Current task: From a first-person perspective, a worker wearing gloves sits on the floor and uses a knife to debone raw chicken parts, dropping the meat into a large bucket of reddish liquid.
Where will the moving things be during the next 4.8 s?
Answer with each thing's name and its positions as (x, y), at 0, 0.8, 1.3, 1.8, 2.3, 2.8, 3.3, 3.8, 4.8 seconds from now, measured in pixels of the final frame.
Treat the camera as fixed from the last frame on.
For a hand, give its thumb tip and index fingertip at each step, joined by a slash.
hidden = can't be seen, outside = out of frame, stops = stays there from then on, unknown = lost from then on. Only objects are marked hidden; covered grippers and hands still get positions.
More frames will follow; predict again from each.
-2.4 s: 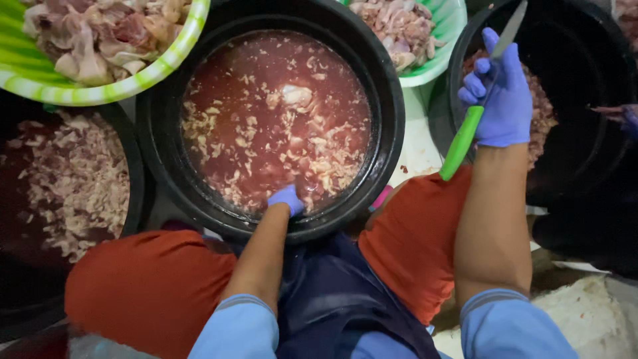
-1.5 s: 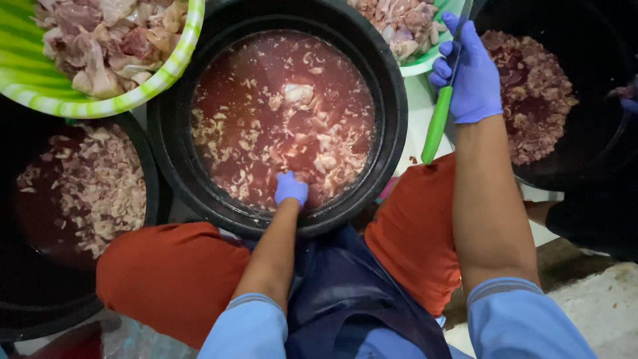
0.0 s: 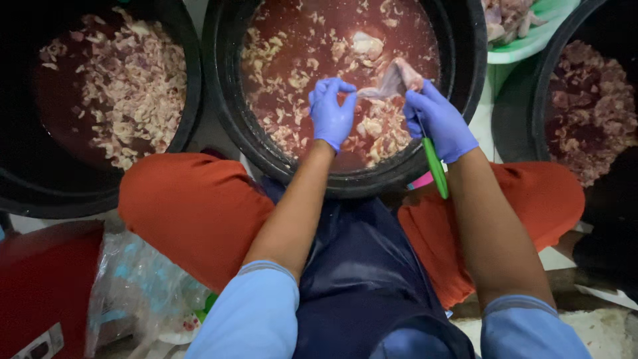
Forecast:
green-handled knife: (425, 138) (407, 140) (406, 145) (380, 140) (372, 134) (369, 130) (364, 133) (365, 130) (399, 143)
raw chicken wing: (396, 80) (374, 109) (365, 105) (346, 85) (342, 86) (346, 84) (358, 97) (351, 94) (364, 111)
left hand: (356, 101)/(354, 95) (382, 130)/(390, 97) (355, 102)/(361, 102) (358, 86)/(350, 86) (360, 84)/(345, 81) (365, 86)/(346, 80) (385, 123)/(379, 94) (365, 92)/(356, 86) (361, 109)/(355, 103)
right hand: (405, 100)/(408, 96) (384, 117)/(386, 120) (388, 115)/(381, 113) (364, 151)/(363, 104) (357, 148)/(351, 114) (359, 143)/(351, 118) (354, 148)/(355, 125) (359, 143)/(354, 122) (380, 114)/(376, 114)

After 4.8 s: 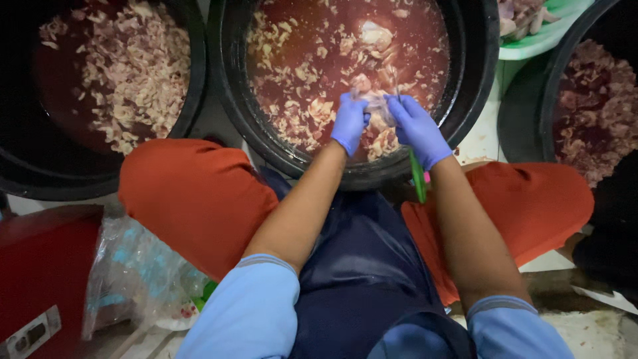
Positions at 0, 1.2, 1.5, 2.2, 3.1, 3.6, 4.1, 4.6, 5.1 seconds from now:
green-handled knife: (408, 135) (421, 127) (453, 97) (609, 39) (467, 97) (460, 72) (437, 74) (437, 75) (432, 91)
raw chicken wing: (373, 101) (389, 98) (404, 92) hidden hidden hidden hidden hidden hidden
small raw chicken piece: hidden hidden hidden hidden hidden (371, 110) (394, 90) (401, 106) (410, 116)
left hand: (370, 99)/(364, 93) (393, 117)/(396, 88) (392, 99)/(394, 91) (333, 131)/(317, 106) (349, 147)/(350, 139) (374, 118)/(377, 101) (406, 100)/(403, 94) (401, 127)/(409, 95) (373, 132)/(377, 124)
right hand: (390, 104)/(385, 104) (415, 88)/(406, 97) (424, 83)/(427, 83) outside (466, 108)/(452, 89) (445, 85)/(444, 78) (414, 89)/(410, 86) (417, 92)/(411, 88) (414, 108)/(415, 101)

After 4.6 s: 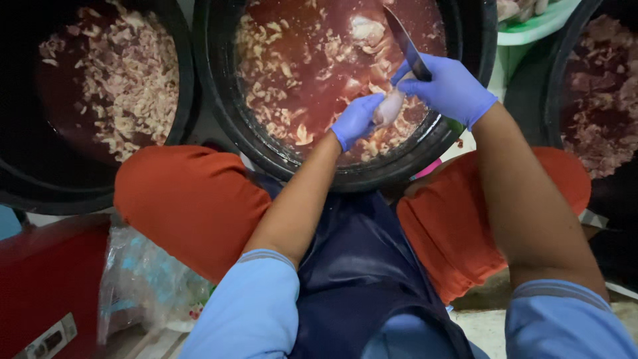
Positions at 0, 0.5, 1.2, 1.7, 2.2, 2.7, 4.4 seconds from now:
green-handled knife: (423, 74) (422, 89) hidden hidden (502, 38) (395, 95) hidden
small raw chicken piece: (390, 106) (400, 115) hidden hidden hidden hidden hidden
small raw chicken piece: hidden hidden hidden hidden (351, 128) (374, 112) hidden
left hand: (394, 126)/(400, 93) (368, 131)/(372, 122) (348, 158)/(339, 131) (341, 157)/(343, 142) (358, 148)/(359, 134) (374, 96)/(381, 109) (342, 164)/(339, 158)
right hand: (403, 92)/(397, 88) (404, 107)/(405, 99) (522, 44)/(513, 32) (516, 22)/(517, 18) (481, 34)/(481, 28) (382, 114)/(383, 108) unknown

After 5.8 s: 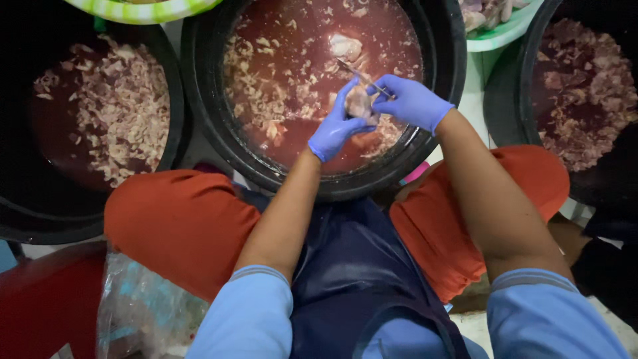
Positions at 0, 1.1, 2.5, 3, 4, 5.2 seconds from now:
green-handled knife: (384, 94) (383, 93) (528, 14) (477, 21) (393, 80) (371, 111)
small raw chicken piece: (359, 103) (352, 120) hidden hidden hidden hidden
clump of chicken scraps: hidden hidden hidden (347, 121) (364, 99) (347, 114)
left hand: (369, 123)/(357, 85) (347, 101)/(353, 112) (334, 136)/(342, 109) (355, 127)/(355, 120) (367, 105)/(368, 114) (335, 106)/(337, 108)
right hand: (376, 115)/(373, 100) (365, 107)/(367, 103) (512, 20)/(508, 14) (461, 33)/(457, 25) (367, 92)/(372, 88) (355, 118)/(360, 122)

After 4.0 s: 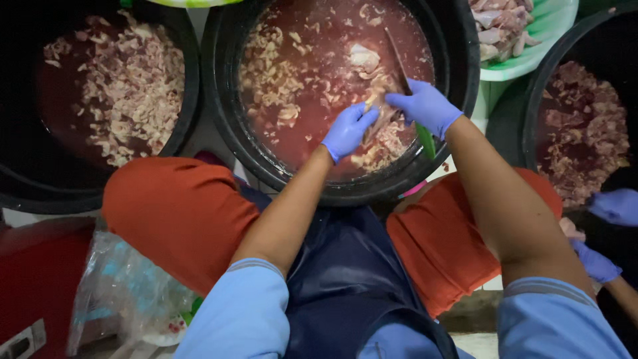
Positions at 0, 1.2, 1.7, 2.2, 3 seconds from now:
green-handled knife: (410, 96) (383, 123) (408, 123) (391, 123) (389, 131)
clump of chicken scraps: (379, 110) (359, 122) (387, 124) (369, 129) (371, 134)
left hand: (381, 116)/(381, 125) (349, 113)/(350, 115) (317, 162)/(312, 153) (372, 130)/(367, 100) (318, 147)/(317, 144)
right hand: (383, 104)/(387, 101) (367, 127)/(370, 131) (388, 126)/(394, 124) (374, 119)/(375, 125) (373, 130)/(378, 137)

